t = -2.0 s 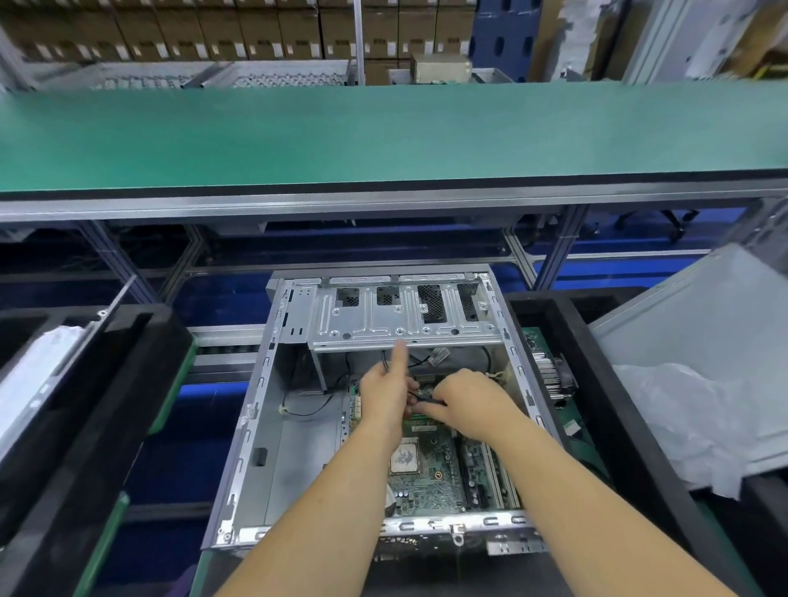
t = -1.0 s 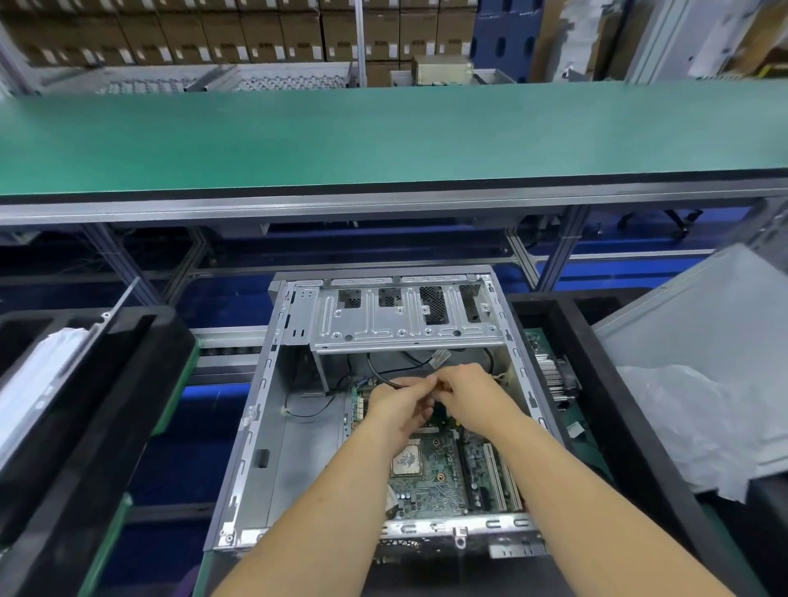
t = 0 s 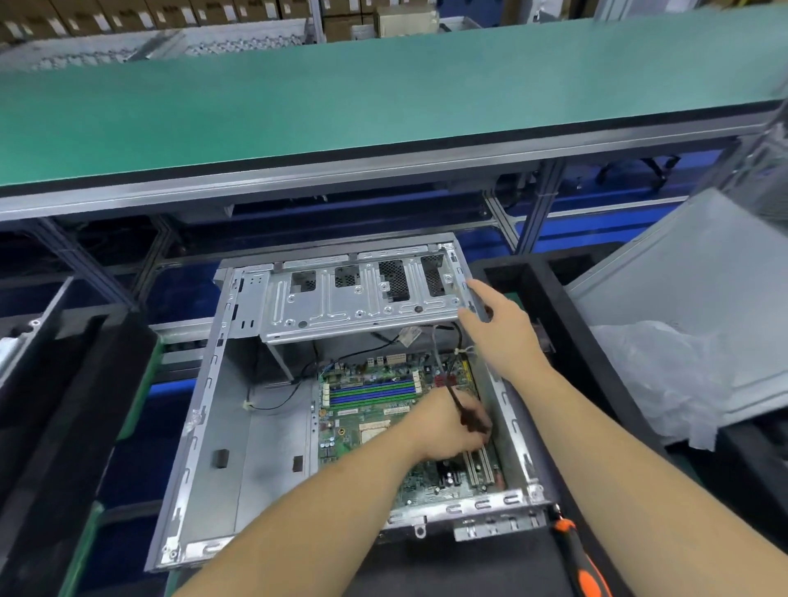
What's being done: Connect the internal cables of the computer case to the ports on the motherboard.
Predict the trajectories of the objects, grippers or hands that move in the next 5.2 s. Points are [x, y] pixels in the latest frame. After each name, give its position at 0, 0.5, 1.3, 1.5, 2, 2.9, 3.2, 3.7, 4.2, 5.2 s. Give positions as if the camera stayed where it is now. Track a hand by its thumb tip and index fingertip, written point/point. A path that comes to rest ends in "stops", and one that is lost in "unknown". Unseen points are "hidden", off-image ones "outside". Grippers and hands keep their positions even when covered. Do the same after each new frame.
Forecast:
long thick black cable: [452, 394] [458, 414] [462, 408] [461, 409] [473, 410] [479, 406] [478, 408] [479, 406] [477, 403] [472, 404]
left hand: [480, 437]/[488, 429] [493, 483]/[494, 477] [496, 480]/[492, 474] [498, 482]/[495, 475] [501, 481]/[495, 474] [508, 477]/[503, 468] [505, 480]/[502, 469] [488, 463]/[498, 465] [504, 480]/[503, 470] [495, 473]/[499, 463]

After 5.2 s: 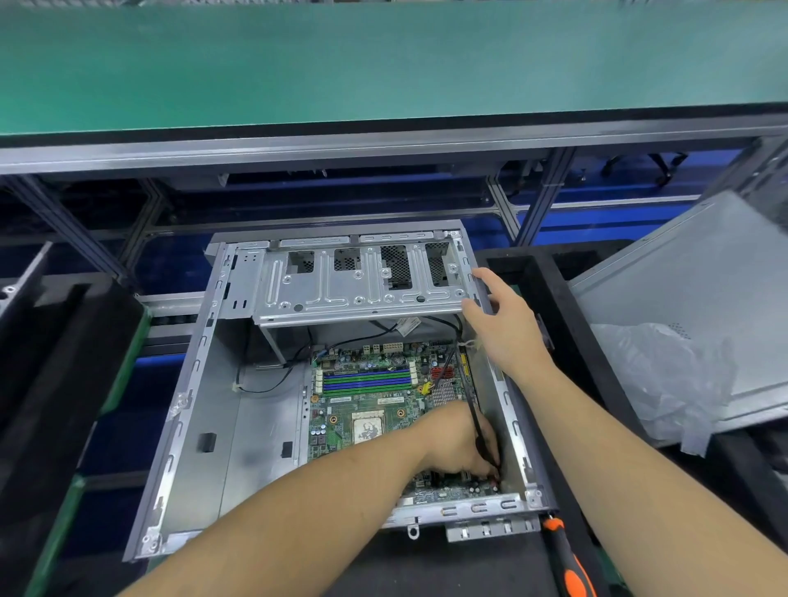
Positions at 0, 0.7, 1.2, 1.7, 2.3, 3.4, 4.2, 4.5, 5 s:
left hand: [488, 470]/[493, 459] [491, 472]/[494, 464] [483, 464]/[498, 463] [494, 485]/[500, 469] [487, 472]/[491, 465] [499, 474]/[496, 463] [489, 474]/[486, 462] stops

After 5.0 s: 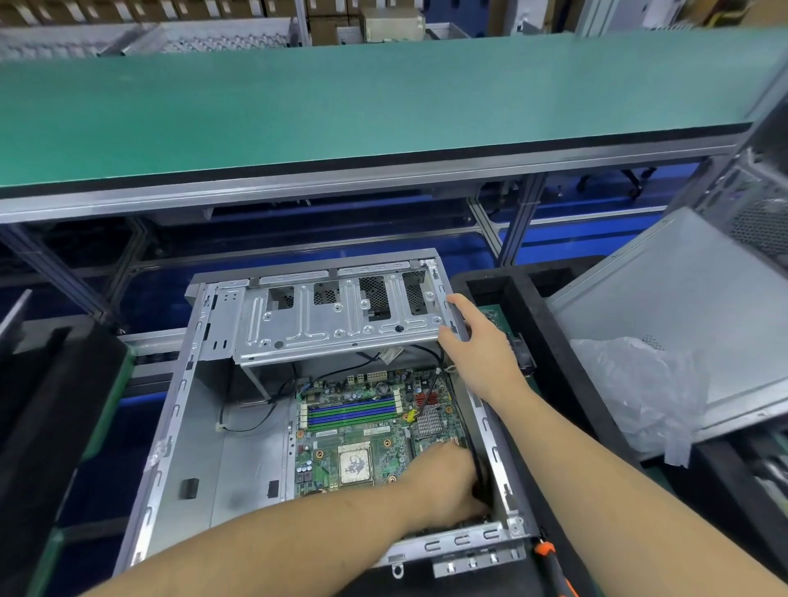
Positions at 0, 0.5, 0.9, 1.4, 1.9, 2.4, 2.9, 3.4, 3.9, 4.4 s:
long thick black cable: [462, 425] [465, 426] [464, 427] [464, 427] [463, 429] [464, 432] [466, 428] [472, 427] [473, 419] [479, 418]
left hand: [479, 498]/[468, 489] [467, 496]/[458, 502] [479, 498]/[473, 492] [474, 501]/[458, 507] [477, 500]/[485, 482] [475, 500]/[454, 496] [460, 463]/[460, 470] [472, 473]/[468, 470] [494, 504]/[454, 496] [497, 500]/[473, 498]

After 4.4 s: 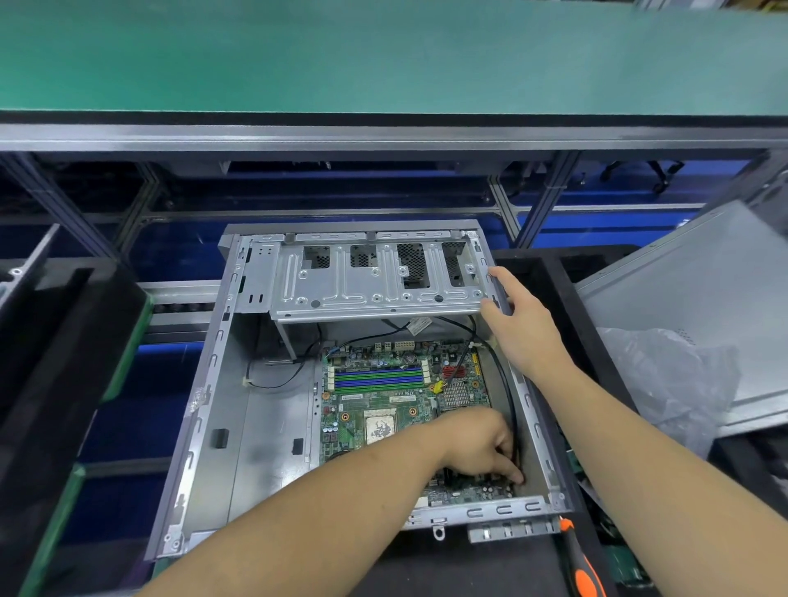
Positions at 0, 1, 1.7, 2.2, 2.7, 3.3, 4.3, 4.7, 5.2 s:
long thick black cable: [507, 394] [490, 399] [483, 395] [483, 395] [483, 395] [430, 424] [458, 413] [469, 409] [518, 412]
left hand: [523, 474]/[496, 470] [482, 441]/[476, 404] [469, 358]/[471, 366] [449, 371]/[447, 359] [451, 359]/[454, 363] [384, 378]/[385, 373] [455, 355]/[463, 353] [470, 359]/[480, 358] [501, 362]/[512, 370]
right hand: [485, 300]/[485, 269] [485, 299]/[489, 265] [491, 295]/[497, 269] [489, 295]/[490, 305] stops

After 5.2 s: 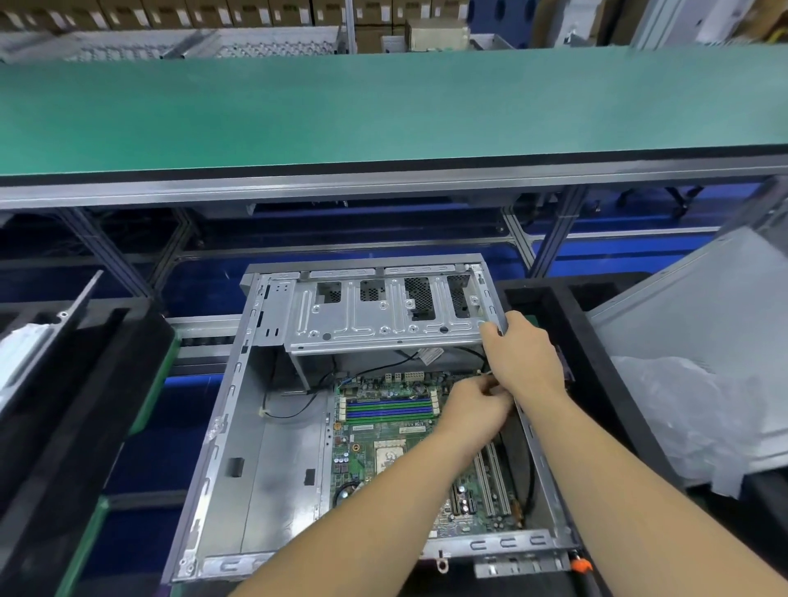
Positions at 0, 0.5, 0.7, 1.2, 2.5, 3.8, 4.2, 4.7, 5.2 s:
left hand: [507, 392]/[517, 400] [509, 395]/[499, 421] [421, 370]/[410, 397] [479, 412]/[463, 400] [433, 363]/[432, 375] [445, 380]/[461, 376] [477, 389]/[479, 385] [484, 381]/[490, 385] [413, 378]/[415, 359]

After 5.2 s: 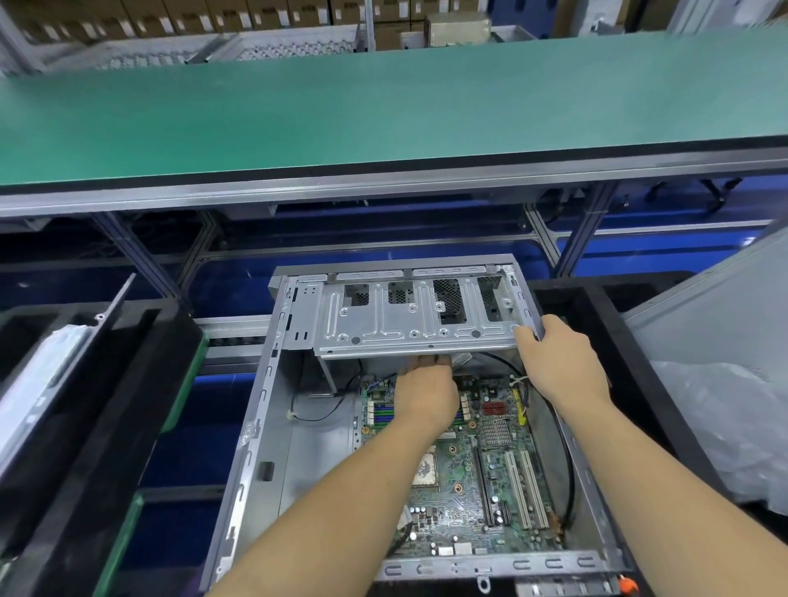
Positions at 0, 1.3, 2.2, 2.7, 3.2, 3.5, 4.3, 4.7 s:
thin black cable: [330, 414] [336, 417] [303, 447] [297, 440] [306, 449] [306, 466] [339, 426] [351, 415]
left hand: [441, 383]/[443, 363] [416, 379]/[404, 392] [422, 422]/[429, 434] [380, 367]/[396, 373] [384, 363]/[396, 349] [407, 374]/[430, 353] [467, 401]/[470, 393] [493, 379]/[485, 385]
right hand: [525, 326]/[532, 341] [528, 327]/[538, 343] [435, 402]/[412, 391] [409, 465]/[389, 476] [411, 415]/[445, 440] [410, 415]/[392, 433] [520, 292]/[523, 269] [515, 302]/[522, 277]

